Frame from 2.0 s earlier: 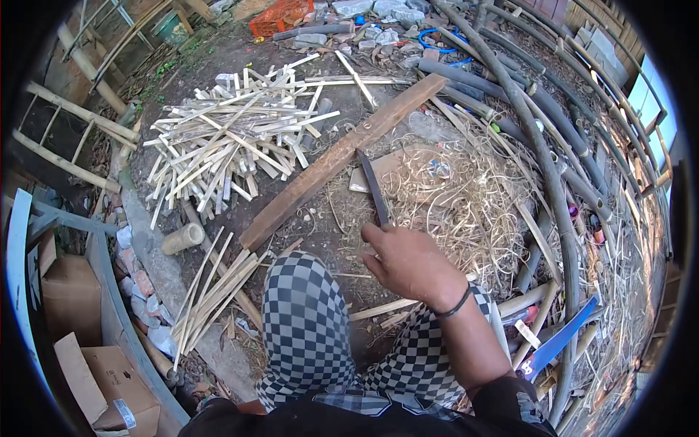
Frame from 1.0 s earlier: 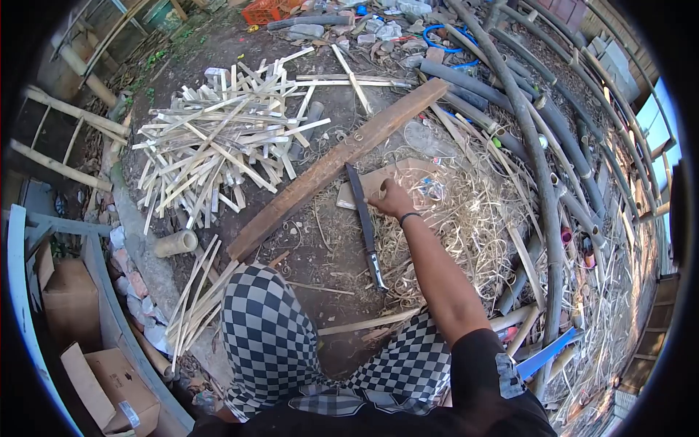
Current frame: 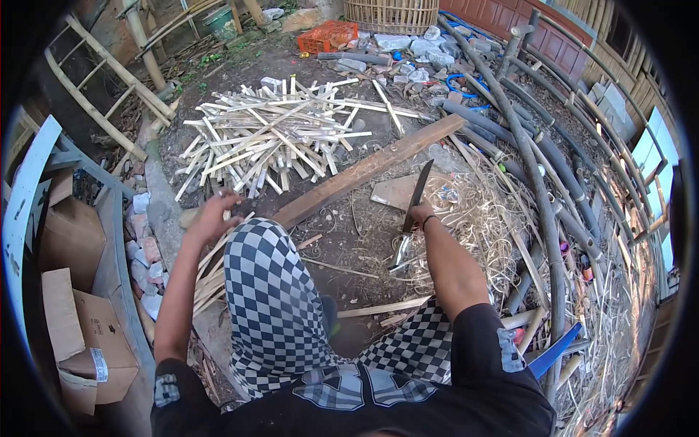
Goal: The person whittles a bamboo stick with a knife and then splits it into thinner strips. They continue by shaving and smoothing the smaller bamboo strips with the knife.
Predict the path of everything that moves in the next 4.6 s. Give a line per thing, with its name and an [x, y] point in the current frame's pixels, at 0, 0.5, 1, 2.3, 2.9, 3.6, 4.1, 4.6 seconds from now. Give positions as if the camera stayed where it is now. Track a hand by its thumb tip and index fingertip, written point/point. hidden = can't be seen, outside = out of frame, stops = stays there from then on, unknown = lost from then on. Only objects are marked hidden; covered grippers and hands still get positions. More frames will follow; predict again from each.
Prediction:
long dark-bladed knife: [411, 214] [445, 167] [459, 178] [527, 198] [503, 177] [459, 157] [457, 153] [443, 173]
pale bamboo strip: hidden hidden hidden [428, 89] [468, 163] [439, 133] [431, 139] [414, 153]
left hand: [239, 215]/[241, 196] [250, 133]/[247, 122] [248, 145]/[247, 141] [363, 117]/[348, 135] [393, 194]/[382, 210] [446, 97]/[441, 80] [440, 77]/[442, 74] [416, 112]/[418, 106]
right hand: [411, 206]/[411, 206] [452, 152]/[450, 150] [457, 168]/[457, 167] [516, 185]/[531, 192] [488, 167]/[487, 155] [439, 155]/[433, 155] [443, 158]/[441, 162] [428, 176]/[444, 176]

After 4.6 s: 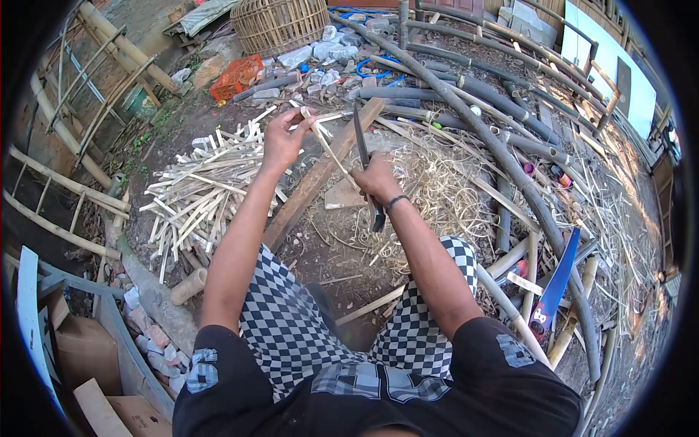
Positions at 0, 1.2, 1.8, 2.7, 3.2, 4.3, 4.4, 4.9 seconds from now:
long dark-bladed knife: [365, 158] [307, 146] [305, 136] [307, 153] [292, 141] [295, 142] [307, 157] [301, 152]
pale bamboo strip: [331, 153] [294, 155] [297, 138] [293, 145] [308, 155] stops
left hand: [315, 118]/[316, 111] [289, 127]/[280, 117] [290, 117]/[279, 107] [279, 123]/[270, 115] [277, 130]/[268, 123] stops
right hand: [354, 167]/[371, 160] [310, 160]/[317, 152] [313, 152]/[317, 144] [315, 173]/[319, 165] [314, 183]/[313, 169] [317, 184]/[316, 169] [326, 190]/[325, 174] [327, 187]/[325, 175]

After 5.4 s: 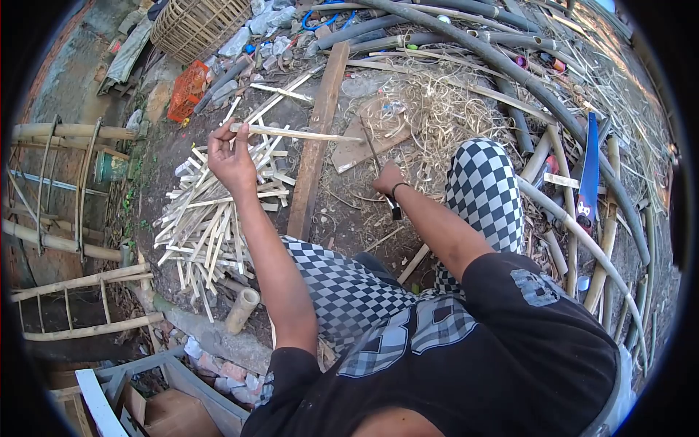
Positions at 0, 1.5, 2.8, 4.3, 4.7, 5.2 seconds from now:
long dark-bladed knife: [377, 164] [290, 122] [284, 138] [332, 156] [337, 144] [288, 136]
pale bamboo strip: [297, 134] [290, 131] [281, 140] [300, 146] [300, 143] [298, 138]
left hand: [245, 121]/[233, 118] [267, 121]/[256, 106] [255, 134]/[243, 121] [250, 139]/[240, 127] [253, 133]/[242, 120] [251, 127]/[244, 119]
right hand: [377, 177]/[389, 165] [311, 144]/[323, 152] [306, 158]/[314, 156] [343, 168]/[346, 165] [349, 165]/[354, 164] [312, 164]/[323, 163]

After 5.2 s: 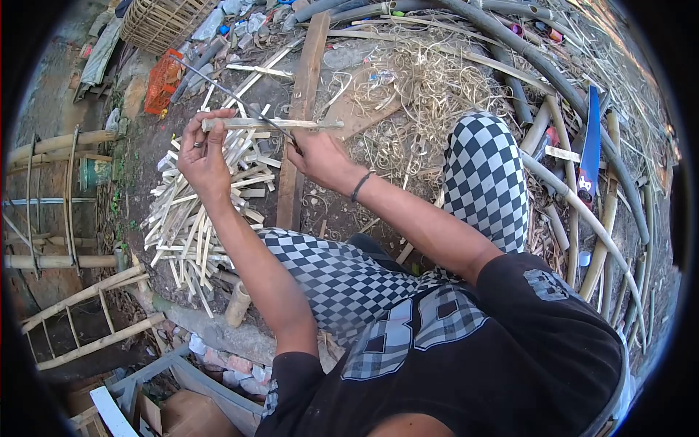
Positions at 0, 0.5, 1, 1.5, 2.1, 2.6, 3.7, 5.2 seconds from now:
long dark-bladed knife: [265, 120] [283, 128] [332, 134] [285, 134] [350, 141] [317, 130] [254, 131] [259, 121]
left hand: [220, 117]/[212, 110] [219, 115]/[216, 109] [223, 117]/[217, 110] [213, 118]/[206, 111] [203, 121]/[198, 114] [217, 108]/[213, 101] [223, 127]/[216, 118] [210, 121]/[206, 113]
right hand: [295, 149]/[307, 147] [299, 145]/[309, 139] [341, 150]/[350, 144] [300, 155]/[316, 144] [356, 165]/[369, 159] [339, 159]/[353, 151] [288, 172]/[308, 161] [294, 153]/[312, 143]

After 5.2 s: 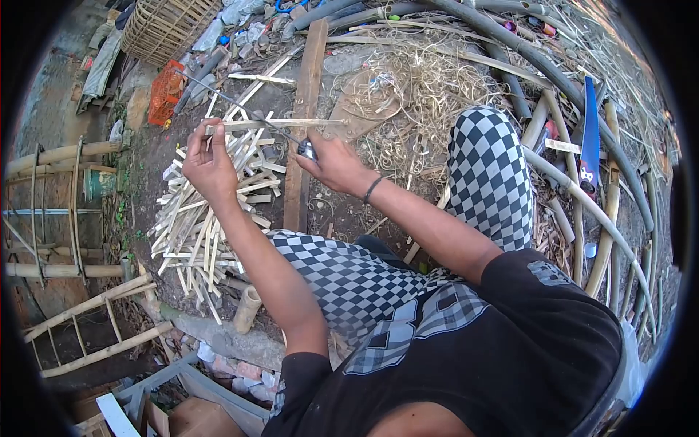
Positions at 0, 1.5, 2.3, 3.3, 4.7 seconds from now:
long dark-bladed knife: [265, 123] [349, 138] [359, 146] [306, 121] [277, 121]
pale bamboo strip: [277, 123] [273, 127] [275, 132] [295, 121] [291, 128]
left hand: [218, 123]/[214, 115] [220, 125]/[215, 118] [238, 128]/[225, 117] [267, 111]/[254, 104] [257, 121]/[243, 116]
right hand: [300, 154]/[317, 144] [355, 157]/[368, 155] [356, 154]/[362, 155] [330, 139]/[335, 137] [311, 150]/[315, 146]

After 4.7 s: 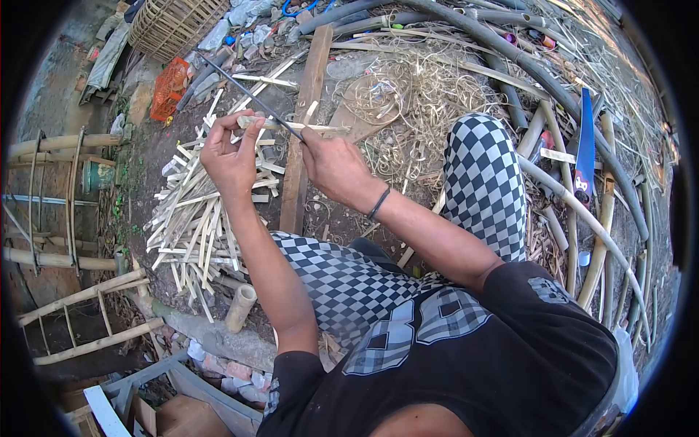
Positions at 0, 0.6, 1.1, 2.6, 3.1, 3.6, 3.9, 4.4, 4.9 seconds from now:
long dark-bladed knife: [280, 120] [320, 134] [327, 133] [318, 132] [323, 135] [364, 162] [356, 159] [320, 132] [329, 137]
pale bamboo strip: [293, 127] [286, 132] [278, 132] [283, 131] [280, 131] [278, 134] [278, 133] [282, 130] [273, 127]
left hand: [261, 119]/[247, 113] [246, 124]/[234, 120] [239, 126]/[230, 122] [234, 129]/[231, 120] [225, 127]/[223, 122] [226, 128]/[221, 124] [232, 129]/[228, 121] [229, 128]/[230, 121] [220, 127]/[218, 122]
right hand: [311, 149]/[315, 146] [338, 155]/[337, 150] [343, 154]/[345, 151] [343, 158]/[346, 154] [343, 158]/[345, 154] [367, 170]/[371, 171] [360, 169]/[363, 167] [324, 145]/[327, 145] [336, 152]/[338, 151]

